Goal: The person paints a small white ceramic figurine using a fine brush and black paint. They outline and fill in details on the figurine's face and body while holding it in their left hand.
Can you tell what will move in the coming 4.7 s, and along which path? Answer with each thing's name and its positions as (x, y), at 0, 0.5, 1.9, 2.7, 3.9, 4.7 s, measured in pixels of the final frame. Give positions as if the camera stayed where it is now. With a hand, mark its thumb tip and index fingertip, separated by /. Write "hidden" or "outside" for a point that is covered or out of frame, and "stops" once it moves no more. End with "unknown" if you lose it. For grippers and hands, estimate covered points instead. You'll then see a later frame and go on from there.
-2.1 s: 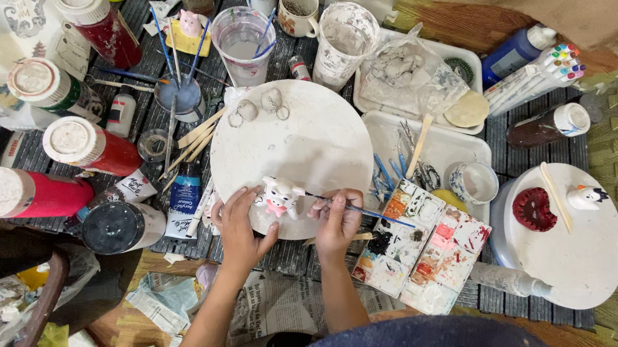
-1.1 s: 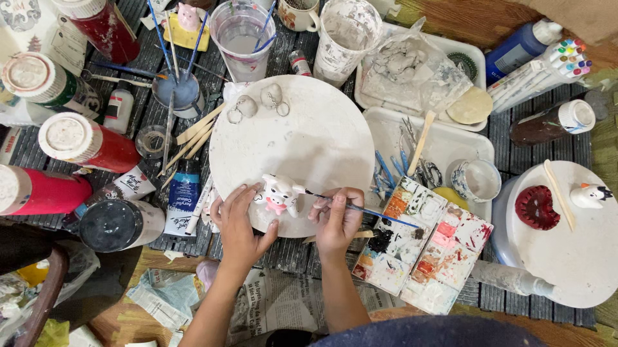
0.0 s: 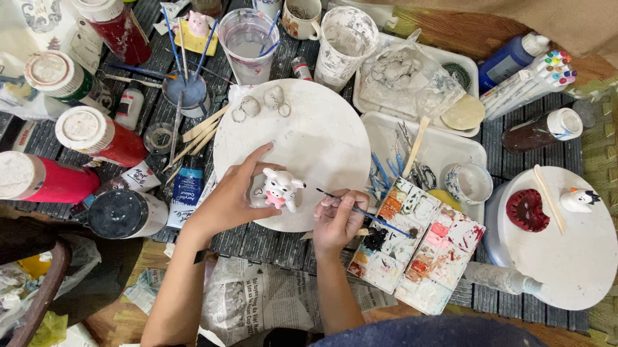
white ceramic cow figurine: (279, 190) (278, 189) (304, 289) (309, 295) stops
fine blue-handled paintbrush: (365, 213) (365, 212) (416, 312) (427, 323) stops
left hand: (278, 214)/(271, 143) (278, 214)/(266, 142) (289, 308)/(300, 242) (300, 321)/(300, 245) (300, 325)/(297, 248) (301, 326)/(296, 246)
right hand: (351, 198)/(346, 199) (353, 198)/(348, 199) (381, 304)/(374, 292) (386, 310)/(380, 297) (384, 304)/(379, 294) (380, 304)/(377, 294)

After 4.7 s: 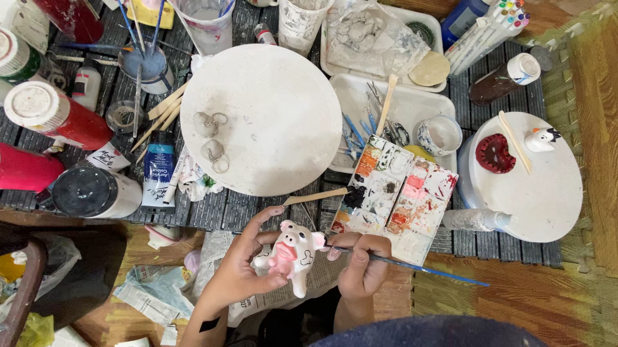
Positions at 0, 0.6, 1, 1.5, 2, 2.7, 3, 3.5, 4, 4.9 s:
left hand: (288, 280)/(277, 209) (289, 282)/(277, 209) (288, 283)/(278, 210) (288, 285)/(278, 210) (289, 287)/(279, 211) (290, 288)/(279, 212) (290, 287)/(280, 212) (292, 289)/(280, 213) (295, 293)/(281, 216) (294, 291)/(286, 227)

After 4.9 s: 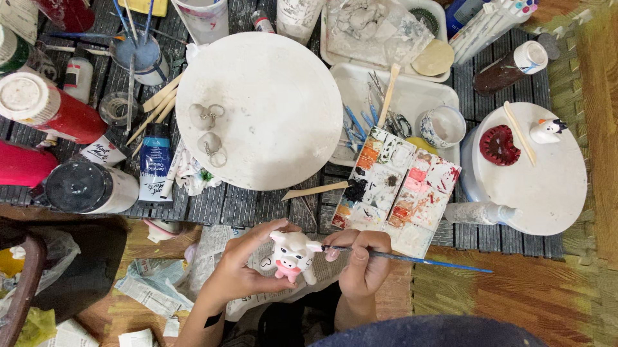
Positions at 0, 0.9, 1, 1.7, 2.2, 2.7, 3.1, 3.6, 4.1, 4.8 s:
fine blue-handled paintbrush: (406, 258) (404, 257) (404, 253) (374, 228) (376, 230) (377, 230) (377, 229) (374, 226) (376, 226) (386, 239)
left hand: (293, 286)/(284, 221) (292, 287)/(283, 222) (287, 294)/(285, 220) (259, 263)/(305, 229) (257, 265)/(304, 229) (258, 268)/(305, 229) (258, 269)/(304, 230) (259, 269)/(304, 229) (259, 271)/(305, 229) (278, 287)/(284, 214)
right hand: (362, 249)/(358, 243) (366, 246)/(360, 242) (371, 248)/(362, 242) (345, 234)/(334, 236) (344, 235)/(332, 234) (344, 233)/(334, 232) (346, 232)/(333, 231) (345, 230)/(332, 232) (344, 231)/(332, 232) (360, 235)/(353, 229)

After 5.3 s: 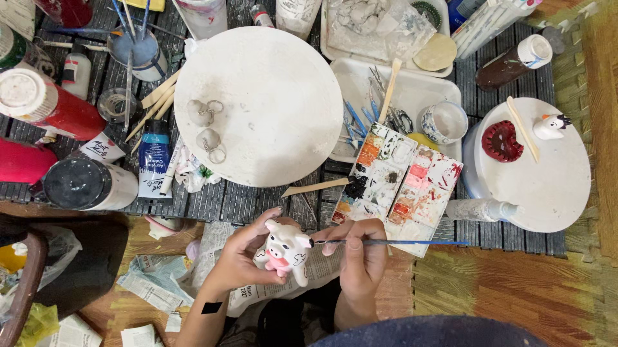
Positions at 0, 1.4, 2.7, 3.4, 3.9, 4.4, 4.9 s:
white ceramic cow figurine: (284, 250) (286, 250) (263, 235) (261, 235) (262, 235) (265, 235) (268, 236)
fine blue-handled paintbrush: (390, 242) (395, 245) (354, 243) (351, 260) (352, 258) (353, 244) (354, 238)
left hand: (285, 285)/(281, 210) (291, 284)/(281, 210) (231, 235)/(292, 212) (231, 229)/(295, 217) (234, 229)/(295, 218) (232, 231)/(300, 218) (239, 229)/(295, 225)
right hand: (354, 236)/(350, 234) (349, 234)/(348, 233) (320, 237)/(319, 237) (315, 250)/(310, 244) (315, 246)/(306, 245) (319, 244)/(310, 242) (317, 240)/(308, 240)

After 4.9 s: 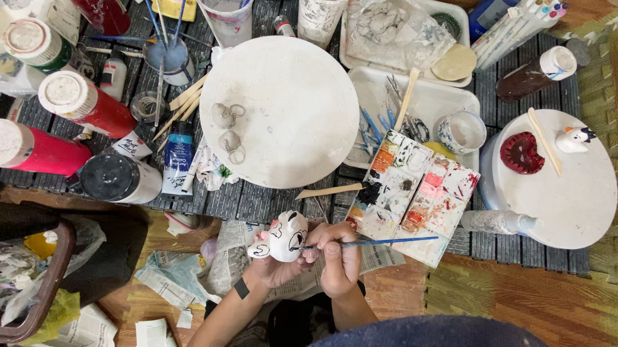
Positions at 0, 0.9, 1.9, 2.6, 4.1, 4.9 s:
white ceramic cow figurine: (284, 237) (285, 240) (284, 242) (273, 229) (285, 234) (287, 235)
fine blue-handled paintbrush: (369, 243) (371, 242) (375, 239) (425, 203) (370, 238) (367, 234)
left hand: (257, 229)/(311, 228) (255, 234)/(307, 229) (271, 228)/(320, 225) (257, 218)/(304, 219) (260, 230)/(309, 227) (260, 229)/(320, 222)
right hand: (333, 243)/(323, 243) (335, 241)/(325, 239) (340, 236)/(329, 238) (389, 193)/(394, 197) (334, 236)/(331, 234) (332, 233)/(329, 231)

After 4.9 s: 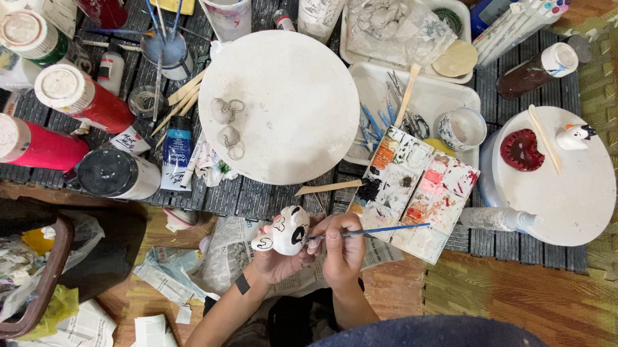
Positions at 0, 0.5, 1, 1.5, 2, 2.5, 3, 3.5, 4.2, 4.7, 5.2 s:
white ceramic cow figurine: (287, 231) (287, 231) (283, 231) (280, 228) (282, 228) (284, 229) (286, 228) (286, 228) (286, 227) (271, 223) (277, 224)
fine blue-handled paintbrush: (368, 231) (369, 227) (369, 227) (368, 230) (368, 228) (368, 229) (369, 227) (370, 226) (406, 217) (422, 208) (434, 231)
left hand: (260, 225)/(320, 218) (260, 225)/(318, 219) (255, 226)/(318, 221) (255, 219)/(315, 222) (262, 226)/(306, 225) (260, 218)/(308, 230) (261, 229)/(307, 226) (260, 222)/(308, 227) (263, 218)/(316, 222) (244, 217)/(302, 215) (261, 211)/(306, 215)
right hand: (332, 230)/(329, 228) (337, 223)/(334, 224) (343, 223)/(338, 224) (337, 231)/(330, 230) (335, 230)/(328, 229) (335, 231)/(328, 228) (333, 229)/(328, 228) (333, 227)/(331, 226) (374, 205)/(365, 209) (393, 194)/(394, 197) (399, 211)/(397, 206)

